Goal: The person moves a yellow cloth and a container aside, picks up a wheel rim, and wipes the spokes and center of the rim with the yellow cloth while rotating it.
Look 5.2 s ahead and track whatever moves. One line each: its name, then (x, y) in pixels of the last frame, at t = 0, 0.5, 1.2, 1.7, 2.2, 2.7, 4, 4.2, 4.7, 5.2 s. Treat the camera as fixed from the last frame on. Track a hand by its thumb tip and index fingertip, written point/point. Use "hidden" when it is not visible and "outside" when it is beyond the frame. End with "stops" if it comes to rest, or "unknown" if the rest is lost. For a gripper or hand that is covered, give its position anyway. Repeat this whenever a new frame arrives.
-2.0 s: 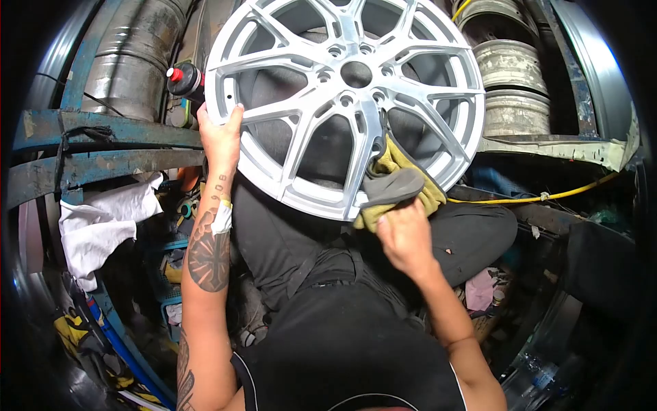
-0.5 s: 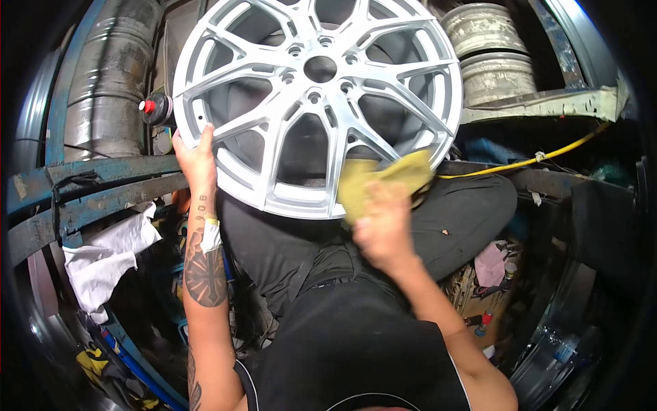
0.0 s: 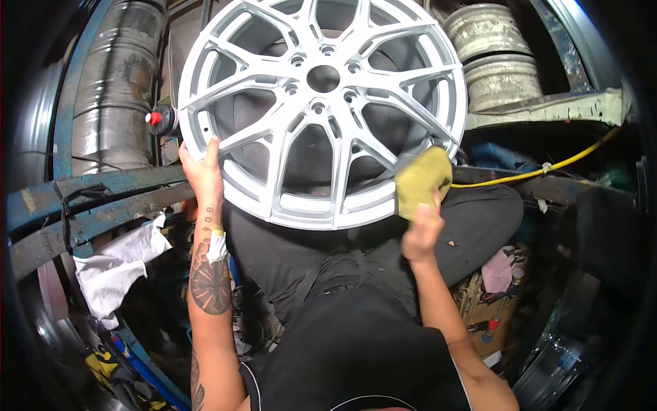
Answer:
yellow and grey cloth: (423, 181) (390, 163) (359, 180) (359, 181) (348, 189) (355, 171) (410, 181) (414, 174) (426, 170) (455, 232)
right hand: (417, 213)/(422, 198) (348, 147)/(350, 120) (335, 136)/(323, 111) (304, 121)/(292, 117) (285, 137)/(272, 95) (327, 177)/(344, 133) (363, 206)/(392, 157) (356, 204)/(380, 153) (397, 187)/(417, 163) (502, 200)/(490, 176)

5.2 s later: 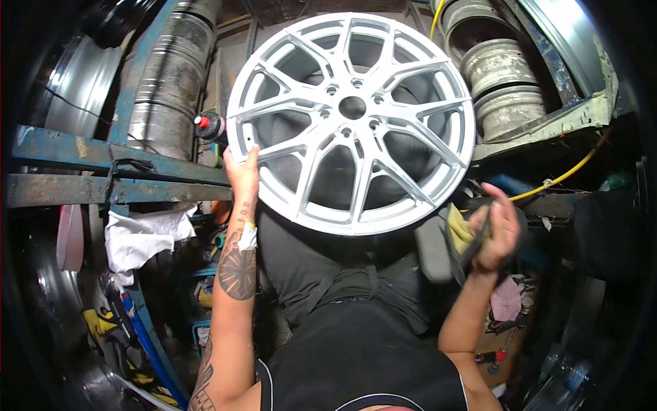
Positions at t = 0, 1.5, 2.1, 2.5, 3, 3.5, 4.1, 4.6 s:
yellow and grey cloth: (457, 236) (423, 338) (424, 329) (428, 322) (453, 272) (447, 163) (441, 184) (508, 222)
left hand: (256, 146)/(239, 142) (257, 146)/(237, 142) (258, 148)/(239, 144) (258, 145)/(238, 141) (256, 145)/(239, 141) (279, 192)/(263, 184) (261, 180)/(241, 164) (245, 149)/(235, 129)
right hand: (498, 205)/(487, 186) outside outside/(512, 405) outside (530, 241)/(510, 227) (429, 119)/(433, 117) (414, 149)/(428, 145) (556, 220)/(558, 196)

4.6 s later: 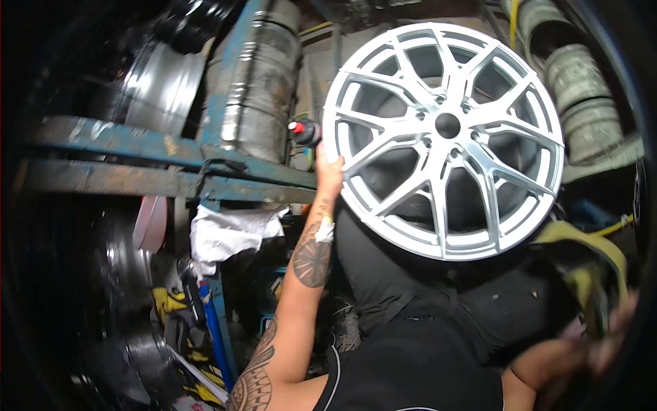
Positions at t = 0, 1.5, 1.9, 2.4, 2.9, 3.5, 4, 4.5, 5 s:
yellow and grey cloth: (585, 262) (542, 314) (488, 277) (476, 268) (514, 268) (551, 263) (449, 202) (451, 223) (456, 225)
left hand: (340, 158)/(331, 137) (338, 154)/(324, 139) (472, 288)/(474, 251) (469, 253)/(474, 253) (515, 306)/(526, 293) (441, 393)/(452, 394) (438, 317)/(447, 310) (430, 301)/(437, 294) (433, 245)/(432, 234)
right hand: (624, 265)/(630, 240) (580, 336)/(589, 307) (522, 243)/(511, 236) (490, 274)/(495, 235) (499, 299)/(496, 274) (520, 254)/(526, 222) (471, 212)/(477, 182) (480, 244)/(485, 234) (469, 258)/(481, 234)

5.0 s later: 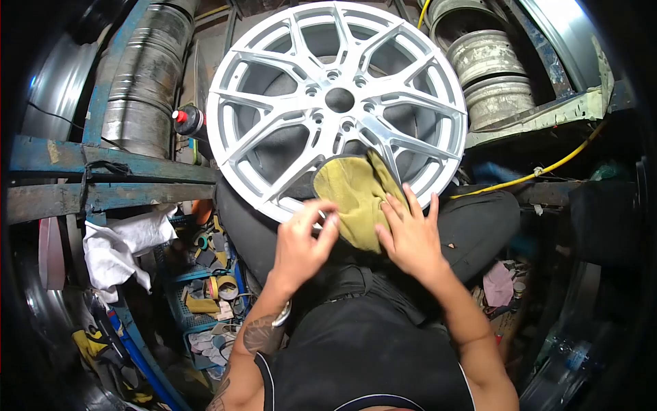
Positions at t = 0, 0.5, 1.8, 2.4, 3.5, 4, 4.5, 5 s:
yellow and grey cloth: (359, 197) (359, 202) (376, 236) (362, 239) (343, 197) (404, 184) (420, 153) (412, 149)
left hand: (338, 221)/(334, 209) (331, 214)/(330, 202) (355, 296)/(385, 288) (389, 297)/(394, 301) (279, 172)/(283, 167) stops
right hand: (378, 228)/(387, 203) (371, 236)/(380, 192) (383, 241)/(384, 231) (351, 248)/(349, 234) (315, 153)/(346, 130) (449, 147)/(439, 141) (344, 131)/(363, 104) (336, 133)/(358, 102)

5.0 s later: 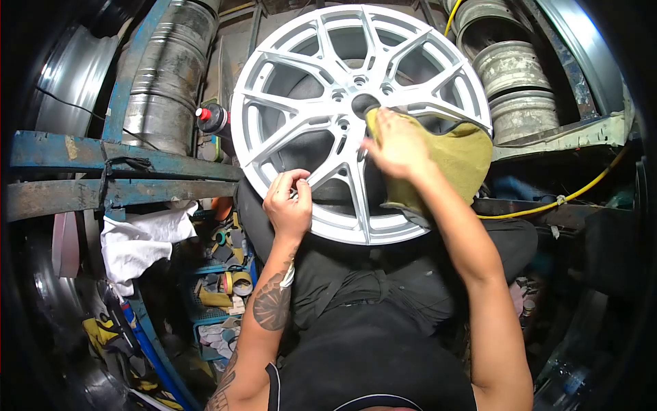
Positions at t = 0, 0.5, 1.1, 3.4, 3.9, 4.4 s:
yellow and grey cloth: (436, 162) (432, 165) (430, 194) (449, 143) (456, 158) (410, 194)
left hand: (301, 180)/(304, 175) (299, 180)/(304, 175) (299, 182)/(303, 176) (292, 184)/(295, 176) (292, 191)/(272, 177) (250, 124)/(243, 111)
right hand: (361, 141)/(384, 110) (397, 150)/(420, 115) (399, 221)/(415, 173) (473, 141)/(467, 140) (414, 135)/(431, 155) (388, 161)/(396, 172)

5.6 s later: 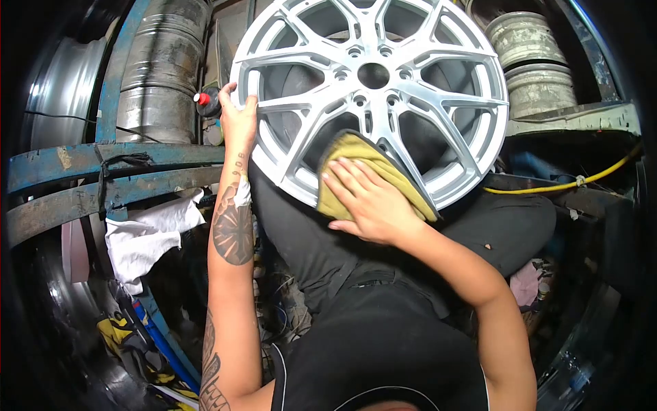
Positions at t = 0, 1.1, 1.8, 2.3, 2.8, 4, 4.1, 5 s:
yellow and grey cloth: (370, 180) (406, 169) (384, 181) (395, 194) (322, 165) (335, 167) (349, 173) (411, 178)
left hand: (251, 96)/(233, 85) (250, 96)/(231, 85) (249, 97)/(232, 86) (244, 96)/(234, 86) (224, 97)/(231, 85) (220, 103)/(232, 87) (225, 116)/(233, 99) (269, 108)/(260, 87)
right hand: (330, 218)/(331, 175) (414, 139)/(403, 137) (369, 164)/(376, 150) (386, 208)/(386, 186) (284, 121)/(284, 103) (306, 228)/(283, 204) (340, 235)/(316, 216) (375, 223)/(368, 201)

